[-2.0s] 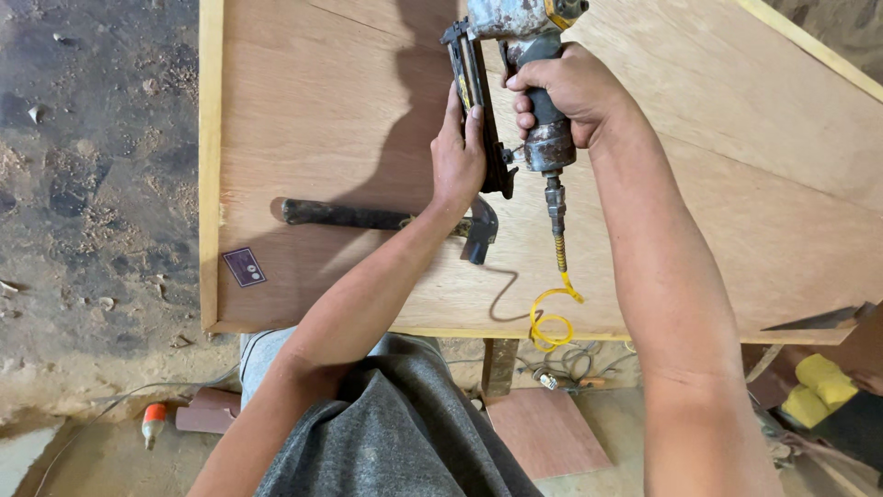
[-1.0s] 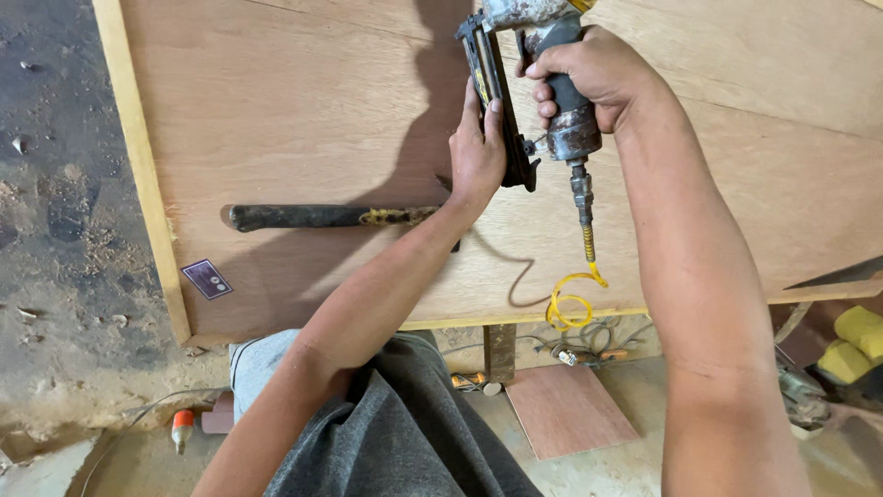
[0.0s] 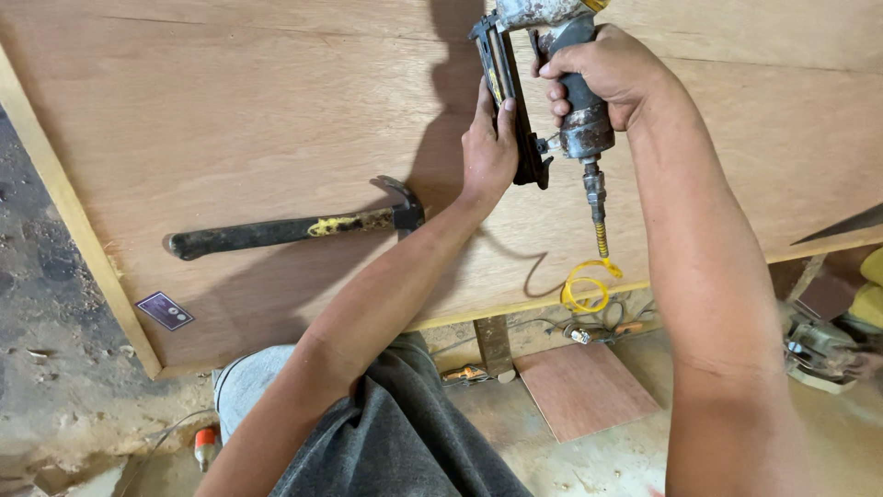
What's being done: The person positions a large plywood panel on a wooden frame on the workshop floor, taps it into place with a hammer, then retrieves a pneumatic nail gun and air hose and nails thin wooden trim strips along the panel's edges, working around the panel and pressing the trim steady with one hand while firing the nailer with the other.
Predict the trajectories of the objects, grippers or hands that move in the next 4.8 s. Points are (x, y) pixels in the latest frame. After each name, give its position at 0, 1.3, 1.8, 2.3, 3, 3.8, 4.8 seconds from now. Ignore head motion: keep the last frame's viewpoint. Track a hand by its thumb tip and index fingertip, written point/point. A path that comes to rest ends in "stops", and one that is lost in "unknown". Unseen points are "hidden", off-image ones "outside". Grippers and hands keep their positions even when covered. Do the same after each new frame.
pneumatic nail gun: (555, 80) (484, 379) (496, 353) (638, 209) outside outside outside
yellow coiled air hose: (585, 290) (553, 308) (532, 277) (625, 312) (630, 189) (643, 178) (658, 189)
left hand: (508, 101)/(486, 71) (447, 249)/(448, 219) (479, 190)/(478, 158) (528, 152)/(525, 121) outside outside outside
right hand: (546, 70)/(545, 68) (490, 377)/(487, 378) (499, 346)/(497, 347) (617, 220)/(620, 232) outside outside outside

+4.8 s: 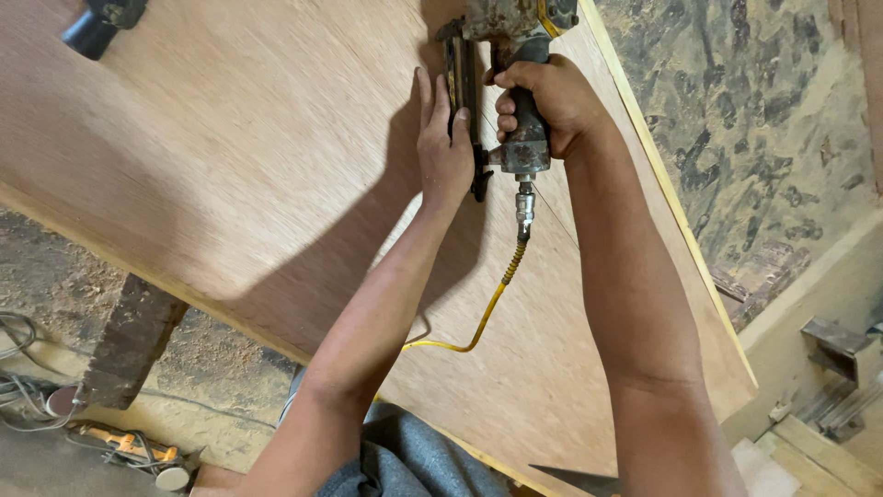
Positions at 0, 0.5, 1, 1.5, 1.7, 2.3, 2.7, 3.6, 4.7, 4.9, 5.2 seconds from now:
pneumatic nail gun: (508, 83) (517, 105) (522, 125) (530, 146) (532, 153) (541, 174) (541, 182) (555, 215) (567, 249) (570, 253) (575, 267)
yellow coiled air hose: (462, 348) (465, 358) (465, 368) (466, 380) (465, 385) (466, 392) (466, 397) (471, 412) (472, 426) (474, 428) (477, 436)
left hand: (459, 115)/(440, 74) (470, 134)/(451, 95) (471, 153)/(456, 114) (480, 173)/(465, 134) (482, 179)/(468, 140) (489, 198)/(478, 160) (492, 205)/(481, 167) (504, 234)/(494, 197) (518, 264)/(510, 229) (520, 268)/(513, 234) (525, 281)/(517, 246)
right hand: (505, 76)/(496, 80) (515, 103)/(505, 106) (518, 123)/(509, 128) (527, 147)/(518, 150) (528, 156)/(517, 157) (535, 180)/(526, 181) (537, 188)/(528, 190) (551, 224)/(541, 225) (563, 258)/(558, 259) (566, 265)/(559, 263) (571, 276)/(564, 276)

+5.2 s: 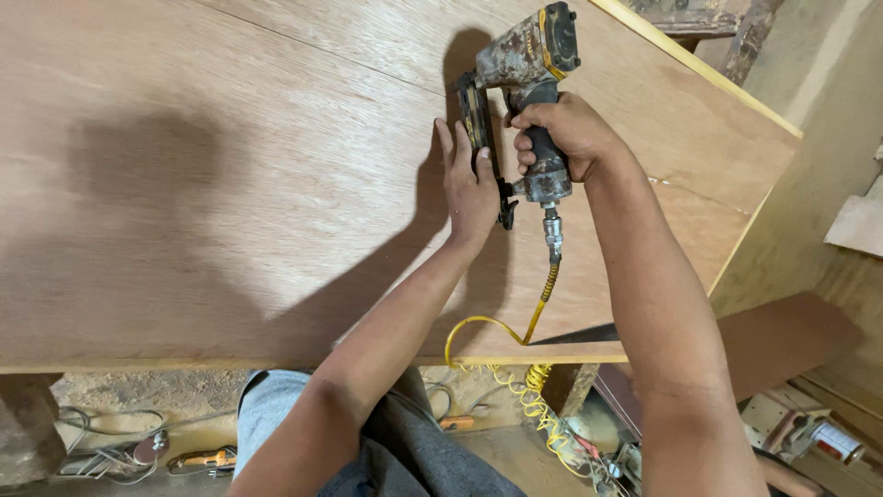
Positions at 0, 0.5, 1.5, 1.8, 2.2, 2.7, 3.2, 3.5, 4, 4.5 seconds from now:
pneumatic nail gun: (523, 108) (535, 115) (552, 103) (545, 91) (554, 113) (559, 110) (567, 133) (557, 105) (579, 144) (558, 140)
yellow coiled air hose: (497, 324) (499, 328) (493, 313) (491, 308) (504, 323) (517, 324) (516, 331) (512, 318) (519, 332) (506, 321)
left hand: (482, 153)/(457, 120) (494, 157)/(471, 123) (515, 130)/(491, 99) (511, 122)/(490, 89) (513, 145)/(491, 114) (508, 142)/(485, 111) (527, 161)/(506, 129) (519, 147)/(496, 117) (536, 167)/(517, 135) (523, 165)/(503, 133)
right hand: (519, 119)/(513, 124) (532, 127)/(531, 130) (544, 102)/(548, 108) (541, 91)/(537, 96) (558, 116)/(557, 117) (551, 112)/(551, 112) (574, 136)/(569, 140) (564, 117)/(561, 121) (581, 146)/(579, 149) (557, 148)/(551, 150)

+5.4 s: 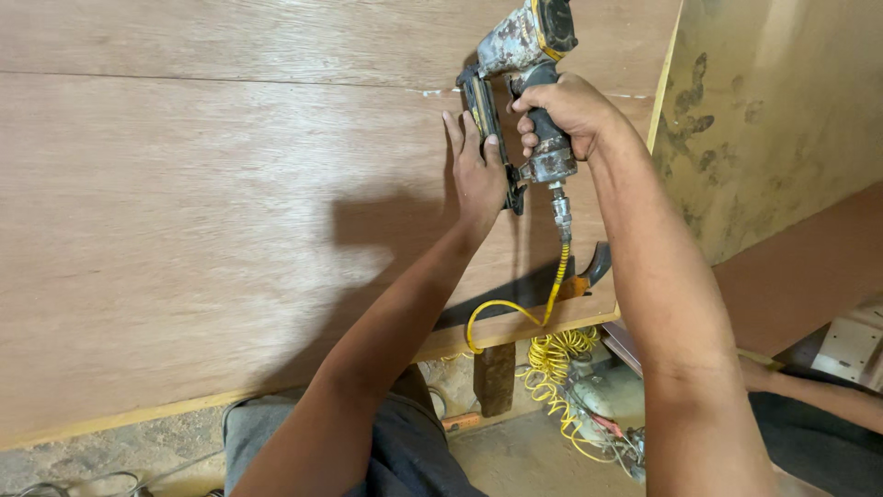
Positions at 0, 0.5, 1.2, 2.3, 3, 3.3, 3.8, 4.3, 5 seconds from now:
pneumatic nail gun: (521, 97) (536, 138) (535, 129) (614, 167) (720, 417) (722, 364) (754, 243) (761, 120) (668, 124)
yellow coiled air hose: (480, 309) (461, 327) (453, 329) (541, 326) (578, 418) (626, 379) (710, 350) (708, 230) (739, 218)
left hand: (493, 145)/(469, 118) (498, 160)/(478, 129) (500, 157)/(478, 127) (460, 109)/(444, 67) (497, 145)/(487, 111) (541, 209)/(527, 168) (544, 216)/(527, 183) (650, 144)/(637, 117) (638, 147)/(616, 133)
right hand: (521, 111)/(523, 114) (530, 135)/(528, 138) (532, 129)/(533, 133) (609, 172)/(605, 168) (713, 424)/(711, 419) (710, 366)/(708, 359) (740, 256)/(738, 243) (742, 138)/(733, 121) (673, 133)/(677, 140)

